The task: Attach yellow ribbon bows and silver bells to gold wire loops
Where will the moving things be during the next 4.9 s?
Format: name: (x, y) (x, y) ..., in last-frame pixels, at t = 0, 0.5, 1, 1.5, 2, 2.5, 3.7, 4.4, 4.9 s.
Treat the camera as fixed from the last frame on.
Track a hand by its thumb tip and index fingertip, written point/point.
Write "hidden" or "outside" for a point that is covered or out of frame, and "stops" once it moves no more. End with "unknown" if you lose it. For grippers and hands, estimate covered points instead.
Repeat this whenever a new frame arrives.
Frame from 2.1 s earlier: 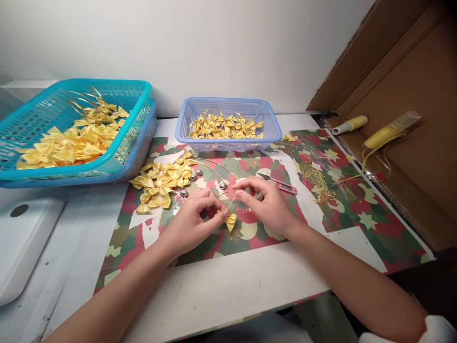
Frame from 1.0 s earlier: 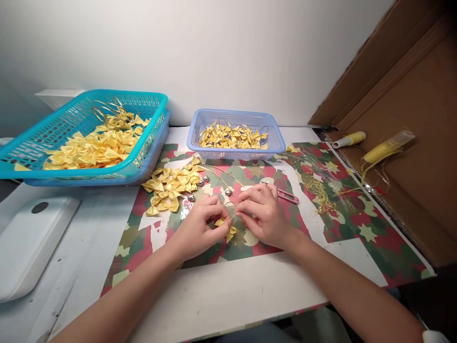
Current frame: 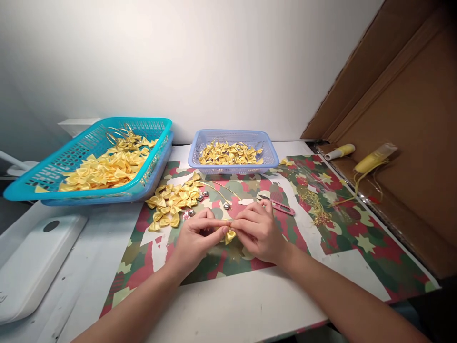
left hand: (228, 227)/(231, 225) (227, 228)/(228, 232) (228, 227)/(227, 234) (229, 230)/(228, 239) (229, 231)/(227, 241) (227, 229)/(226, 237) stops

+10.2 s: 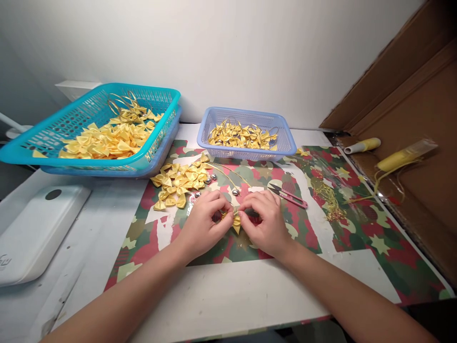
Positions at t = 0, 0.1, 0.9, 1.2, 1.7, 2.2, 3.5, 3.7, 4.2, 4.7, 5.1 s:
right hand: (241, 212)/(242, 216) (241, 211)/(241, 216) (241, 211)/(241, 217) (242, 213)/(243, 216) (238, 212)/(239, 214) (239, 211)/(239, 213) (233, 215)/(238, 218) (233, 216)/(238, 218) stops

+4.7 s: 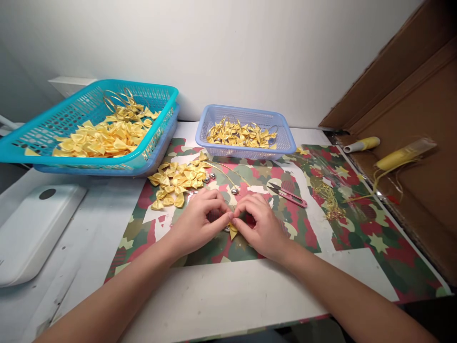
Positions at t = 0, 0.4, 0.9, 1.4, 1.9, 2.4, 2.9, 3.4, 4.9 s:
left hand: (234, 212)/(228, 222) (230, 212)/(225, 222) (230, 213)/(225, 223) (228, 213)/(224, 222) (226, 214)/(221, 223) (225, 215)/(224, 219) (231, 213)/(236, 215) (232, 210)/(231, 221) (234, 213)/(233, 220)
right hand: (234, 217)/(238, 223) (234, 218)/(238, 223) (234, 218)/(237, 222) (233, 217)/(238, 222) (233, 216)/(239, 221) (236, 213)/(239, 218) (236, 213)/(240, 218) (237, 213)/(239, 219) (239, 209)/(242, 215)

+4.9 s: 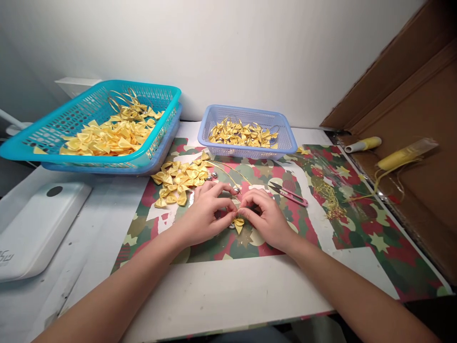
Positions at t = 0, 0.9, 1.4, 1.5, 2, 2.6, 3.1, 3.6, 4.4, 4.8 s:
right hand: (241, 207)/(243, 213) (244, 202)/(247, 209) (244, 201)/(246, 208) (246, 200)/(247, 207) (246, 200)/(247, 207) (248, 199)/(250, 204) (242, 209)/(238, 212) (243, 207)/(241, 213) (248, 204)/(239, 208) (252, 195)/(248, 197)

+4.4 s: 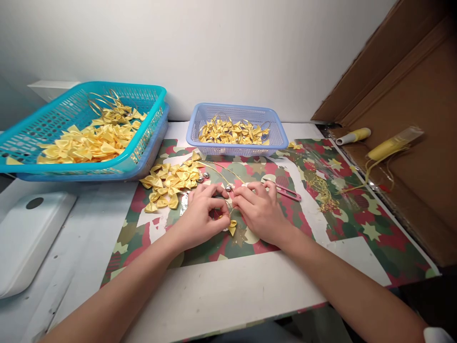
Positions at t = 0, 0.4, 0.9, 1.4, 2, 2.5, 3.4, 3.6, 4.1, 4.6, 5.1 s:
yellow ribbon bow with bell and gold loop: (232, 226) (232, 225) (230, 207) (230, 204) (230, 208) (232, 209) (233, 208) (232, 210) (237, 214) (235, 215) (233, 211)
pink thread snips: (284, 191) (284, 191) (279, 184) (247, 203) (247, 208) (247, 209) (253, 199) (256, 194) (256, 198) (258, 198) (249, 210)
left hand: (228, 216)/(225, 224) (227, 215)/(226, 222) (225, 201)/(225, 208) (231, 205)/(229, 202) (232, 212)/(231, 205) (232, 211)/(232, 205) (233, 211)/(233, 205) (233, 213)/(234, 208) (235, 216)/(236, 211) (235, 215)/(235, 213) (231, 212)/(233, 208)
right hand: (241, 202)/(232, 207) (245, 193)/(241, 196) (277, 185)/(285, 189) (249, 200)/(247, 215) (242, 209)/(248, 216) (243, 209)/(249, 217) (246, 201)/(252, 208) (239, 203)/(239, 190) (248, 200)/(248, 206) (248, 203)/(251, 205) (245, 208)/(260, 220)

